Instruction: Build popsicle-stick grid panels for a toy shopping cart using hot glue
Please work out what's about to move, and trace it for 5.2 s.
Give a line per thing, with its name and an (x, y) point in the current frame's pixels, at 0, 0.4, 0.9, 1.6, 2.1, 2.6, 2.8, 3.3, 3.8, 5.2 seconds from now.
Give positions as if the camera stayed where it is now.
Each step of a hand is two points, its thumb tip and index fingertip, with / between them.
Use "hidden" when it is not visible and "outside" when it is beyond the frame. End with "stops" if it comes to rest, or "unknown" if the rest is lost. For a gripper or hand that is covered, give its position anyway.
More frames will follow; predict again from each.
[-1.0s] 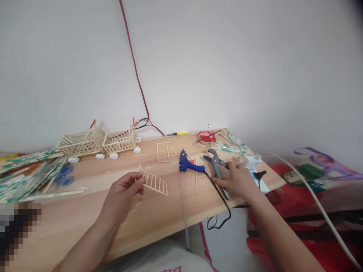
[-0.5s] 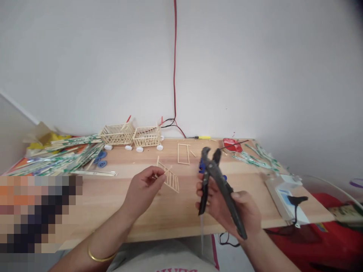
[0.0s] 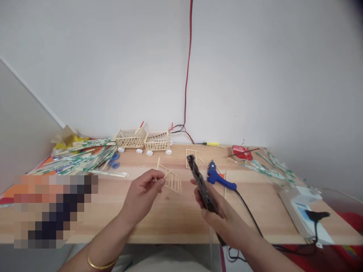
ladder-like wooden stick panel: (171, 179) (164, 177) (163, 173) (163, 168) (166, 164) (185, 181) (187, 187) (186, 194) (176, 180) (177, 175)
black cutting pliers: (203, 190) (185, 187) (183, 188) (181, 186) (182, 184) (235, 172) (251, 180) (259, 188) stops
blue hot glue gun: (217, 177) (217, 177) (217, 177) (217, 177) (217, 177) (217, 177) (217, 177) (216, 175) (228, 162) (210, 182)
left hand: (164, 180)/(165, 180) (161, 183)/(163, 183) (162, 185)/(164, 185) (160, 183)/(163, 186) (160, 179)/(163, 182) (172, 175)/(174, 176) (171, 177)/(173, 178) (173, 183)/(175, 183) (165, 175)/(166, 176) (166, 177)/(167, 178)
right hand: (201, 214)/(192, 184) (188, 204)/(185, 179) (188, 204)/(184, 185) (185, 200)/(190, 192) (184, 194)/(193, 191) (227, 184)/(236, 184) (243, 183)/(256, 188) (226, 178)/(226, 171) (219, 170)/(215, 171) (204, 188)/(197, 187)

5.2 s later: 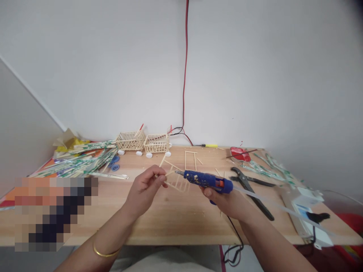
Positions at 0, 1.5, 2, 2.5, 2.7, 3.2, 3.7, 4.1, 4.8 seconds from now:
ladder-like wooden stick panel: (176, 176) (186, 185) (187, 186) (187, 186) (189, 188) (191, 189) (193, 191) stops
blue hot glue gun: (207, 181) (226, 175) stops
left hand: (165, 177)/(166, 178) (173, 182)/(173, 177) (177, 182)/(177, 172) (180, 181)/(179, 174) (181, 183)/(179, 175) (184, 185)/(181, 177) (185, 185)/(184, 181) (185, 186)/(184, 184) (191, 186)/(187, 188)
right hand: (201, 188)/(196, 187) (186, 177)/(185, 180) (188, 175)/(189, 180) (189, 177)/(187, 178) (189, 180)/(186, 176) (189, 180)/(191, 181) (190, 180)/(191, 180) (190, 185)/(190, 182) (192, 183)/(192, 184)

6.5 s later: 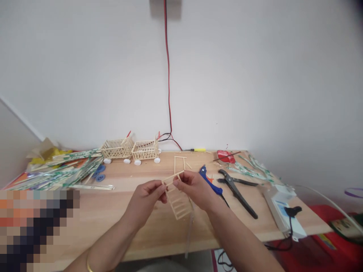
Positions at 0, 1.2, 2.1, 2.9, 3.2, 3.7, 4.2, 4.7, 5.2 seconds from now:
ladder-like wooden stick panel: (178, 196) (170, 191) (170, 190) (149, 179) (151, 181) (161, 189) stops
left hand: (166, 184)/(167, 192) (158, 183)/(159, 189) (157, 182)/(158, 186) (141, 193)/(142, 189) (142, 200)/(147, 193) (130, 195)/(131, 201) (138, 185)/(139, 194) (146, 168)/(147, 169) (139, 169)/(136, 181)
right hand: (173, 180)/(175, 183) (168, 181)/(169, 182) (166, 187)/(166, 177) (165, 182)/(165, 186) (161, 187)/(163, 187) (178, 184)/(174, 185) (178, 174)/(175, 176) (179, 173)/(174, 171) (174, 177)/(177, 182)

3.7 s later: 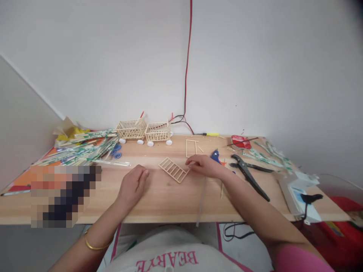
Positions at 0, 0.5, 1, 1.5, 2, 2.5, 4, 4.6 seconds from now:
ladder-like wooden stick panel: (174, 170) (174, 170) (174, 170) (174, 170) (171, 171) (168, 168) (171, 160) (169, 158)
left hand: (147, 172)/(148, 178) (153, 164)/(154, 172) (160, 149)/(161, 150) (153, 149)/(151, 160) (162, 158)/(161, 151) (166, 161)/(165, 162) (170, 164)/(171, 165) (163, 156)/(172, 165)
right hand: (191, 166)/(187, 166) (192, 156)/(189, 158) (192, 155)/(187, 154) (187, 159)/(190, 164) (179, 167)/(181, 170) (177, 165)/(178, 166) (178, 158)/(178, 161) (182, 157)/(180, 157)

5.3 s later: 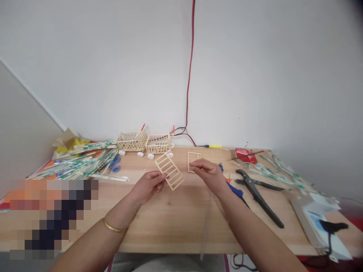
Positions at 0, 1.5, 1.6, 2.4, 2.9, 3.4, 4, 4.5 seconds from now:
ladder-like wooden stick panel: (170, 171) (169, 171) (162, 172) (156, 172) stops
left hand: (167, 175)/(167, 180) (140, 160)/(137, 173) (137, 160)/(139, 165) (182, 204)/(170, 211) (153, 167)/(152, 174) (175, 186)/(175, 183) (175, 183)/(172, 189) (177, 184)/(177, 187)
right hand: (192, 168)/(190, 167) (179, 174)/(182, 180) (173, 174)/(176, 180) (197, 169)/(198, 170) (191, 173)/(187, 174) (182, 184)/(190, 183) (179, 185)/(184, 176) (179, 184)/(182, 176)

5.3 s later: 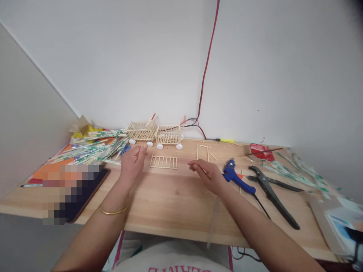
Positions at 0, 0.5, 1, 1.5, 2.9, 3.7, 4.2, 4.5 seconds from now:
ladder-like wooden stick panel: (164, 162) (164, 162) (164, 162) (164, 162) (166, 162) (175, 161) (172, 161) (172, 160)
rectangular wooden stick frame: (203, 154) (203, 154) (203, 154) (203, 154) (193, 178) (187, 185) (180, 190) (180, 190)
left hand: (146, 147)/(147, 157) (119, 161)/(122, 168) (131, 183)/(134, 176) (186, 210)/(190, 193) (159, 167)/(162, 164) (166, 157)/(167, 159) (157, 164)/(155, 168) (159, 162)/(161, 161)
right hand: (194, 167)/(188, 166) (180, 175)/(180, 179) (192, 177)/(190, 180) (207, 185)/(204, 188) (189, 189)/(188, 190) (199, 173)/(200, 174) (191, 170)/(190, 171) (179, 170)/(182, 161)

